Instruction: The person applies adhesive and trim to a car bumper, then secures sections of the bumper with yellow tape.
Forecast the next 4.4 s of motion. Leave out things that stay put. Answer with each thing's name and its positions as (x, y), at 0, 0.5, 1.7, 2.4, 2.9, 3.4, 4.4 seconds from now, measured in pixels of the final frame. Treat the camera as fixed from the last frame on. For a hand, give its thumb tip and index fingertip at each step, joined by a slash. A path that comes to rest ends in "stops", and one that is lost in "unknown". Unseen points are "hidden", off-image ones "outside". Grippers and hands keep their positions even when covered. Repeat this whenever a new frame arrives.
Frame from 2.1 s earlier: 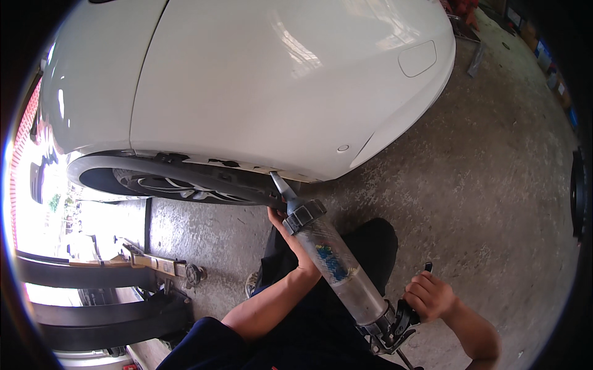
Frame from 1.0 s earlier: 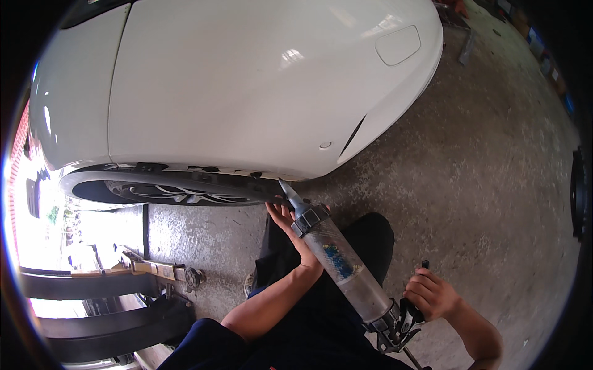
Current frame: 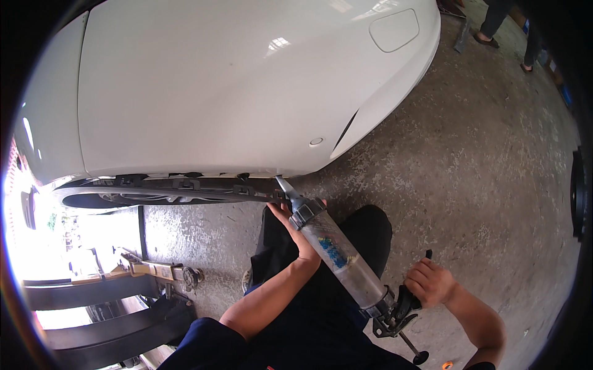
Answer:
caulking gun: (345, 262) (347, 260) (353, 255) (349, 261) (349, 259) (349, 259) (451, 256)
left hand: (317, 207)/(269, 198) (327, 205)/(274, 196) (330, 204)/(279, 198) (329, 205)/(273, 202) (325, 202)/(274, 196) (327, 204)/(272, 200) (274, 223)/(237, 213)
right hand: (412, 291)/(409, 281) (414, 287)/(410, 278) (420, 283)/(418, 272) (425, 280)/(422, 271) (423, 282)/(421, 274) (424, 282)/(422, 273) (445, 295)/(453, 285)

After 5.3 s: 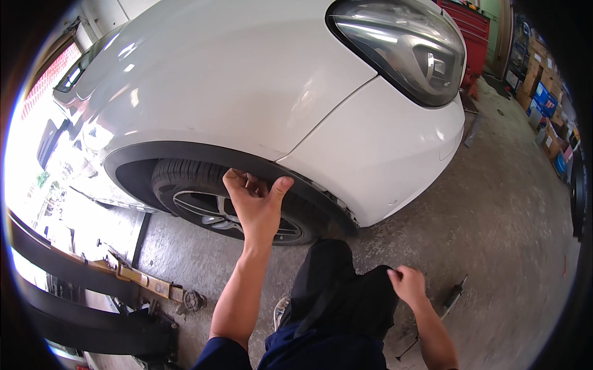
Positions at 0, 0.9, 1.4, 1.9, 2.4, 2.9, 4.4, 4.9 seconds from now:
black wheel arch trim: (241, 159) (251, 169) (252, 171) (255, 172) (246, 171) (258, 164) (248, 187) (247, 165)
left hand: (289, 176)/(249, 169) (248, 164)/(208, 142) (268, 172)/(226, 145) (285, 183)/(249, 156) (296, 192)/(259, 161) (314, 180)/(276, 151) (335, 221)/(314, 194) (347, 219)/(325, 188)
right hand: (390, 276)/(398, 279) (232, 321)/(235, 314) (259, 279)/(269, 279) (274, 304)/(275, 296) (283, 295)/(289, 284) (314, 204)/(312, 227) (342, 225)/(331, 232) (349, 222)/(343, 233)

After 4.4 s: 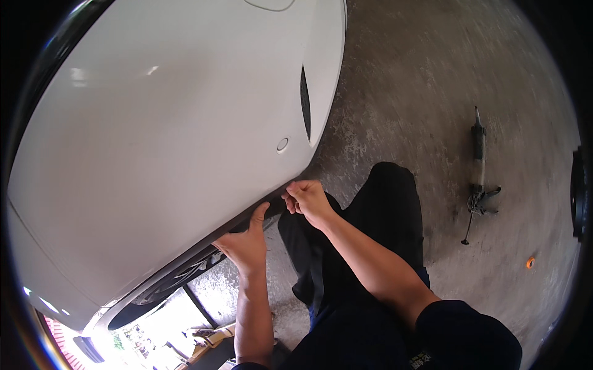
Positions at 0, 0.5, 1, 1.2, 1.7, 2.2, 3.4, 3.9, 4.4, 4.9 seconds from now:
black wheel arch trim: (158, 276) (143, 250) (144, 214) (158, 166) (154, 24) (107, 2) (156, 192) (165, 193) (152, 273) (150, 278)
left hand: (264, 202)/(217, 201) (277, 183)/(220, 183) (295, 172)/(247, 171) (300, 168)/(281, 170) (312, 161)/(295, 162) (317, 158)/(300, 156) (285, 175)/(271, 176) (301, 175)/(289, 175) (293, 185)/(283, 186) (290, 186)/(278, 185)
right hand: (287, 181)/(284, 197) (289, 172)/(297, 186) (303, 164)/(316, 165) (310, 163)/(320, 151) (325, 149)/(335, 141) (330, 179)/(329, 167) unknown

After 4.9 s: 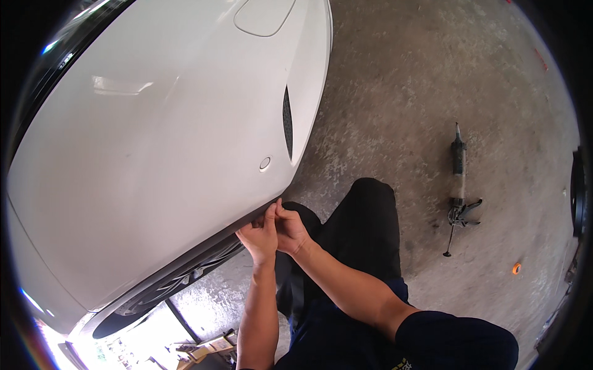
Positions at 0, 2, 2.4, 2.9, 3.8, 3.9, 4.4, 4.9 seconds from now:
black wheel arch trim: (134, 290) (132, 288) (154, 221) hidden hidden hidden hidden (184, 159)
left hand: (272, 204)/(261, 203) (273, 201)/(261, 203) (281, 200)/(269, 201) (302, 188)/(280, 187) (300, 190)/(292, 189) (298, 191)/(291, 190) (297, 188)/(294, 183) (288, 189)/(283, 188)
right hand: (279, 198)/(262, 203) (282, 197)/(269, 206) (292, 199)/(290, 200) (312, 185)/(322, 183) (310, 201)/(309, 192) (308, 199)/(308, 189) (301, 180)/(303, 179) (292, 178)/(298, 184)

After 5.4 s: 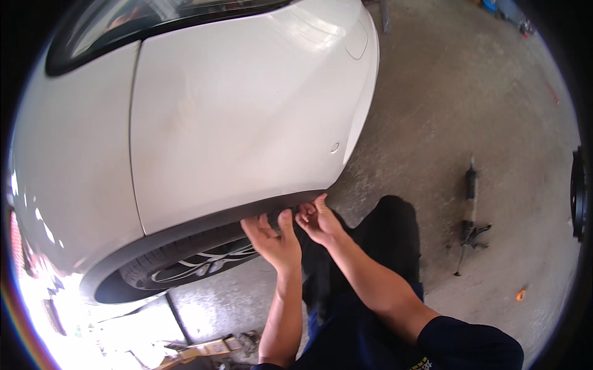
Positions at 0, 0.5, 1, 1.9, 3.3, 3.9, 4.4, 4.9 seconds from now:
black wheel arch trim: (153, 242) (151, 260) (157, 234) (142, 211) (170, 206) stops
left hand: (283, 208)/(256, 201) (225, 214)/(185, 211) (165, 231)/(140, 223) (105, 258)/(102, 247) (293, 173)/(277, 136) (431, 300)/(433, 285) (380, 340)/(368, 332) unknown
right hand: (323, 194)/(309, 202) (318, 196)/(313, 199) (336, 206)/(333, 208) (214, 276)/(193, 268) (440, 224)/(453, 210) outside (507, 302)/(512, 299) unknown

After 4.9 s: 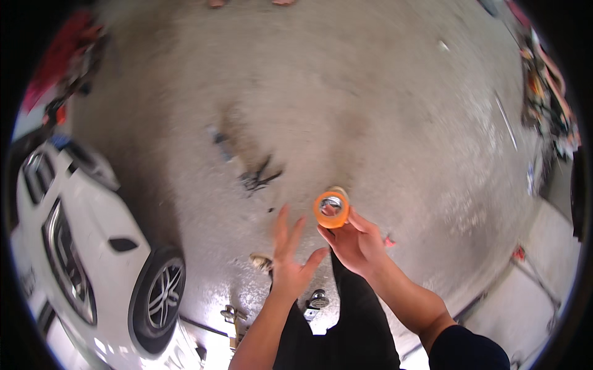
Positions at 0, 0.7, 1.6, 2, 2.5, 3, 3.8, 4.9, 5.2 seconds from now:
yellow-orange tape roll: (332, 209) (98, 310) (30, 176) hidden (63, 142) (88, 140) (71, 147) (62, 169) (57, 184)
left hand: (322, 249)/(302, 219) (119, 301)/(123, 285) (51, 173)/(56, 165) (25, 143)/(30, 135) (72, 140)/(76, 136) (93, 140)/(95, 144) (119, 172)/(125, 176) (124, 191)/(128, 195) (124, 190)/(130, 193)
right hand: (351, 206)/(331, 203) (122, 311)/(106, 298) (39, 170)/(38, 164) unknown

